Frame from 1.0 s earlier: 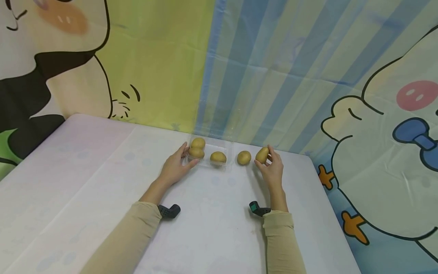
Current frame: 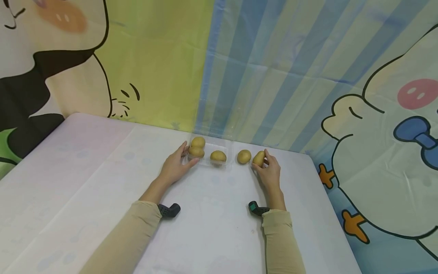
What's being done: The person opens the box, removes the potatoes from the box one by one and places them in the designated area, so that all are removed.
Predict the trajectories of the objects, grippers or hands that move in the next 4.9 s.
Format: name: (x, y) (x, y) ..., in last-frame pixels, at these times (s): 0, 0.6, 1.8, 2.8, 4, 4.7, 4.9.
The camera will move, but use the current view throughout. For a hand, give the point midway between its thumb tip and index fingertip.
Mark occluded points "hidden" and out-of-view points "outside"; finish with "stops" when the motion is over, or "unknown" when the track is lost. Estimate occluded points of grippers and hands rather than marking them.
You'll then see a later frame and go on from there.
right hand: (258, 157) (257, 158) (255, 160) (256, 160) (253, 151) (234, 147) (225, 145)

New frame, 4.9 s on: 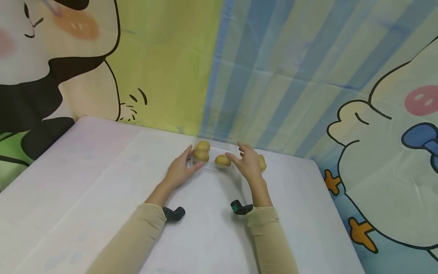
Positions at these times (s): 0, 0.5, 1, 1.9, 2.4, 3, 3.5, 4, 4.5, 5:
plump yellow potato: (223, 161) (223, 161) (222, 161) (219, 159) (219, 160) (220, 158) (227, 152) (227, 152) (229, 154) (233, 157)
right hand: (230, 149) (221, 153) (219, 156) (214, 155) (213, 157) (214, 157) (223, 149) (222, 149) (223, 153) (225, 154)

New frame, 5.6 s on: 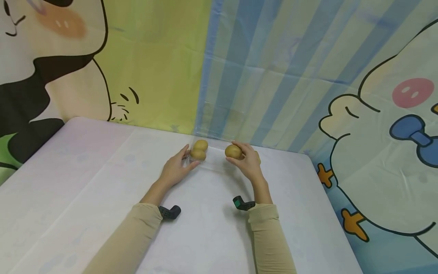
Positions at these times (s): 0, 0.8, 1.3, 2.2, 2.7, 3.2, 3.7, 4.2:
plump yellow potato: (233, 152) (233, 153) (231, 154) (239, 151) (251, 150) (261, 151) (266, 152) (270, 155)
right hand: (227, 151) (228, 150) (226, 151) (234, 150) (246, 149) (257, 149) (262, 149) (267, 152)

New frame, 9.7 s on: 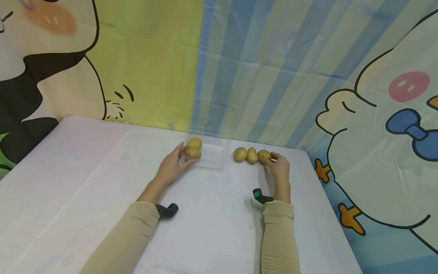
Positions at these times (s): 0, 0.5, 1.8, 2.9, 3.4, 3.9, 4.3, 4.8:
right hand: (267, 156) (267, 157) (269, 153) (254, 140) (243, 138) (235, 139) (227, 140) (217, 143)

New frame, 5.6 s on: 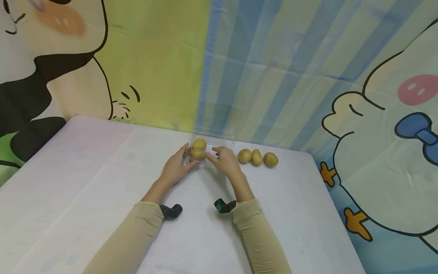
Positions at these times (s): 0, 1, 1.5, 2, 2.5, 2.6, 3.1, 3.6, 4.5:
small oval yellow potato: (198, 154) (197, 153) (198, 154) (200, 153) (202, 154) (202, 154) (206, 153) (209, 152) (212, 149)
right hand: (206, 152) (197, 155) (197, 156) (197, 153) (198, 155) (198, 155) (200, 153) (205, 152) (206, 149)

